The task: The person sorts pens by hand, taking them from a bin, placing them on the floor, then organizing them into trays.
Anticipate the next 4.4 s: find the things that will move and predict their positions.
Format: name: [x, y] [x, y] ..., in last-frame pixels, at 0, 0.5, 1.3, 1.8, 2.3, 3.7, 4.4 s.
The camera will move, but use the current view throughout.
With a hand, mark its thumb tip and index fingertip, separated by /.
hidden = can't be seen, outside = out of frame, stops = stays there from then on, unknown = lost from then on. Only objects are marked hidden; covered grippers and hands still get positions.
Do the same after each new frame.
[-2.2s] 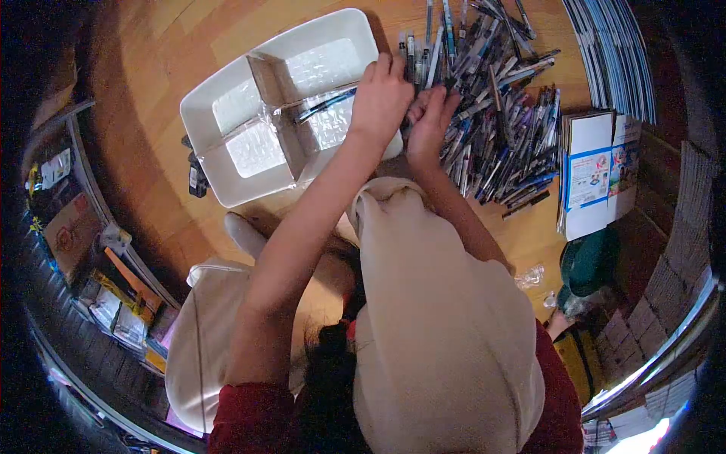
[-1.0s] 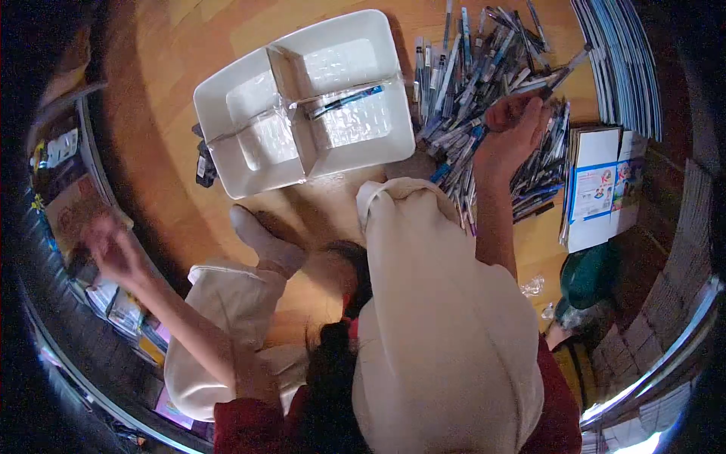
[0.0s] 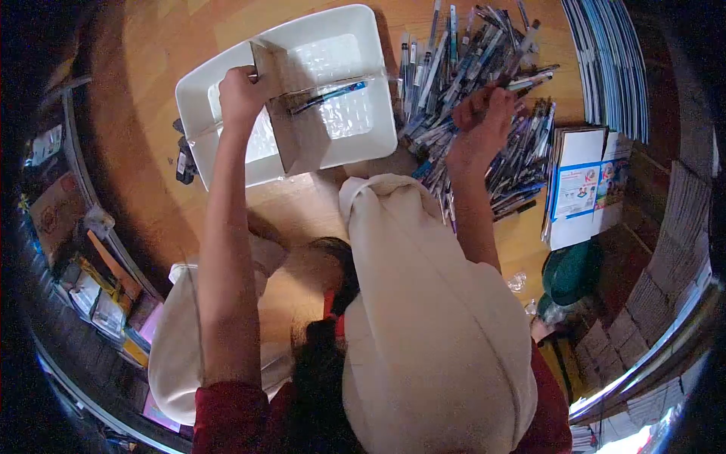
clear pen with black grip: [516, 57] [458, 50] [410, 61] [396, 66] [411, 54] [330, 74] [331, 80]
left hand: [268, 77]/[261, 76] [269, 95]/[261, 91] [342, 126]/[340, 111] [360, 162]/[360, 156] [206, 195]/[207, 197] [312, 77]/[315, 68] [315, 81]/[316, 74]
right hand: [502, 88]/[491, 93] [454, 84]/[445, 77] [450, 88]/[448, 75] [439, 91]/[436, 77] [448, 85]/[451, 79] [412, 116]/[403, 111] [447, 104]/[439, 97]

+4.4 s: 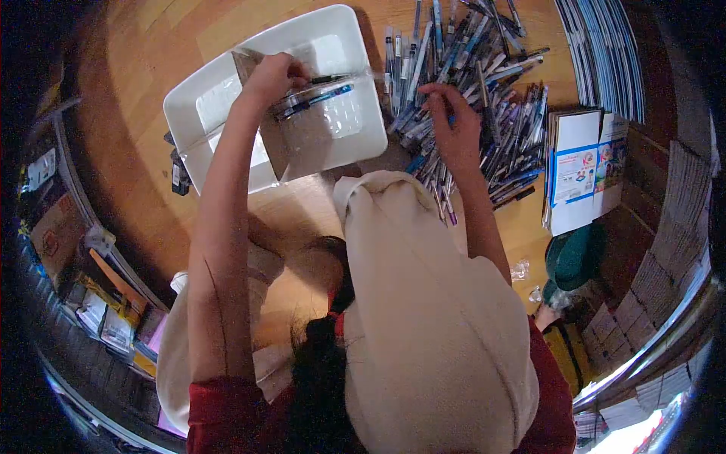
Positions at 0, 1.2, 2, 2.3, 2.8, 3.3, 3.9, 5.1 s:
clear pen with black grip: [318, 81] [226, 137] stops
gray pen with dark tip: hidden hidden hidden hidden [432, 88] [441, 61] [339, 113] [337, 119]
left hand: [300, 83]/[301, 76] [225, 144]/[221, 137] [235, 148]/[230, 126] [223, 149]/[222, 133] [239, 149]/[240, 139] [241, 151]/[237, 137] [242, 157]/[241, 139] [318, 128]/[317, 114]
right hand: [434, 96]/[426, 90] [396, 102]/[387, 98] [394, 105]/[386, 102] [425, 80]/[439, 80] [421, 84]/[436, 82] [434, 78]/[449, 72] [376, 123]/[366, 111] [361, 123]/[364, 105]

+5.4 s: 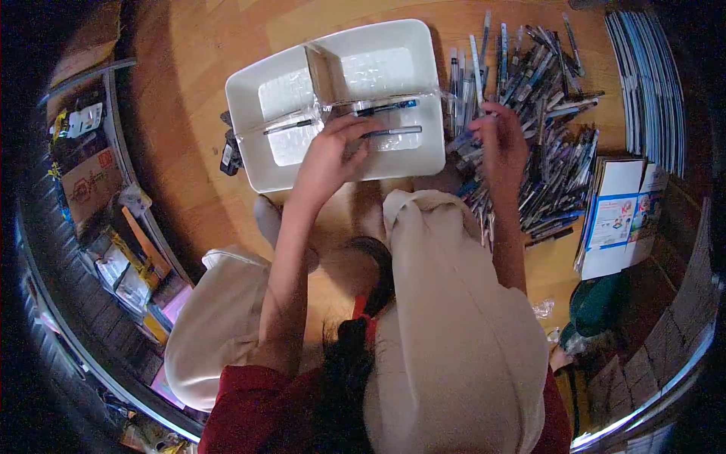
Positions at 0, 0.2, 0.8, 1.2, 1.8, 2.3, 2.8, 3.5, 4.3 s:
gray pen with dark tip: [388, 132] [407, 135] [389, 93] stops
translucent gray pen: hidden hidden hidden hidden [489, 85] [477, 95] [427, 106] [389, 80] [378, 89]
left hand: [368, 145]/[379, 128] [383, 146]/[397, 128] [368, 88]/[376, 82] [370, 91]/[374, 83] [339, 67]/[345, 67] [332, 94]/[342, 93] [388, 108]/[393, 69] [365, 83]/[367, 78] [370, 65]/[372, 63]
right hand: [486, 119]/[485, 108] [520, 116]/[516, 106] [515, 116]/[511, 107] [514, 117]/[508, 109] [458, 113]/[474, 108] [481, 105]/[472, 101] [446, 123]/[445, 109] [518, 112]/[512, 101] [475, 105]/[497, 108]

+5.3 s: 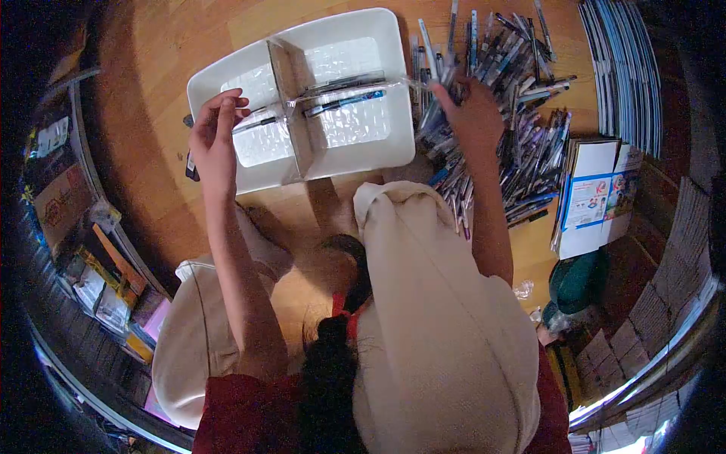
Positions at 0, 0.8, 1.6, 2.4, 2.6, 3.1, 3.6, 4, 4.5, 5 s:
clear pen with pale cap: [446, 79] [490, 75] [229, 103] [252, 111] stops
bunch of translucent pens: hidden hidden hidden hidden hidden [436, 69] [440, 61] [420, 16] [320, 76] [315, 82]
left hand: [228, 100]/[240, 94] [235, 104]/[247, 98] [226, 117]/[232, 99] [254, 100]/[259, 95] [253, 102]/[259, 102] [243, 96]/[249, 93] [243, 94]/[248, 92] stops
right hand: [444, 86]/[466, 89] [489, 100]/[502, 106] [331, 109]/[326, 100] [390, 97]/[378, 93] [428, 80]/[418, 76] [416, 91]/[437, 81] [419, 90]/[440, 82] [426, 32]/[428, 27] [333, 81]/[327, 69] [330, 86]/[321, 70]

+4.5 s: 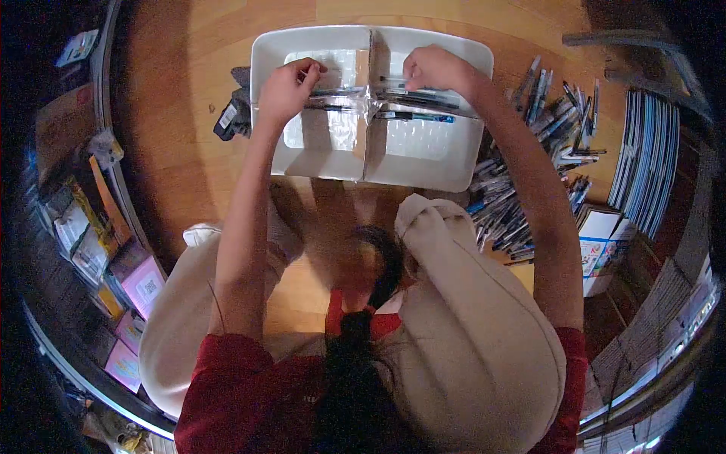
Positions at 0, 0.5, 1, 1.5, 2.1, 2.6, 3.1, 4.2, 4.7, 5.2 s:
bunch of translucent pens: [406, 83] [406, 88] [413, 88] [470, 106] stops
gray pens with black ends: hidden hidden hidden hidden [508, 134] [521, 119] [505, 114] [436, 79] [435, 75] [422, 75]
left hand: [317, 67]/[320, 70] [317, 66]/[320, 69] [316, 66]/[317, 70] [315, 66]/[316, 69] [311, 64]/[315, 68] [312, 63]/[315, 67] [311, 61]/[318, 64] [407, 67]/[409, 66] [417, 76]/[424, 67] [283, 59]/[286, 50]
right hand: [413, 91]/[410, 77] [412, 96]/[408, 77] [421, 90]/[422, 71] [544, 87]/[554, 90] [519, 112]/[528, 113] [565, 103]/[554, 94] [548, 99]/[538, 94] [550, 128]/[547, 118] [513, 126]/[516, 123] [488, 122]/[498, 124]

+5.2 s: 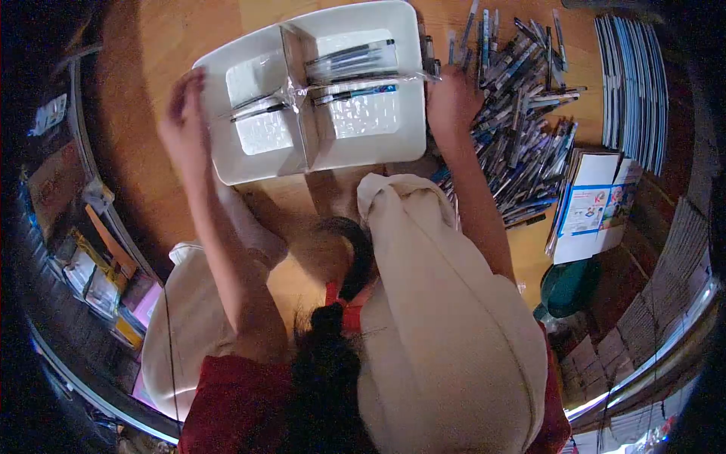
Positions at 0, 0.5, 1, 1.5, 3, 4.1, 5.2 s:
clear pen with black core: [431, 59] [456, 44] [470, 66] [446, 40] [362, 43] [363, 44] hidden
frosted gray pen: [437, 68] [463, 41] [546, 56] [541, 53] [362, 37] [360, 34] [346, 38]
gray pen with clear cap: hidden hidden hidden hidden hidden [471, 32] [570, 53]
left hand: [196, 83]/[200, 73] [182, 90]/[189, 79] [415, 89]/[424, 73] [401, 59]/[416, 40] [334, 40]/[330, 37] [329, 46]/[333, 44] [392, 58]/[396, 52]
right hand: [436, 79]/[448, 79] [443, 61]/[454, 60] [526, 54]/[509, 47] [517, 63]/[501, 50] [458, 15]/[456, 3] [441, 46]/[464, 46] [537, 59]/[527, 47]

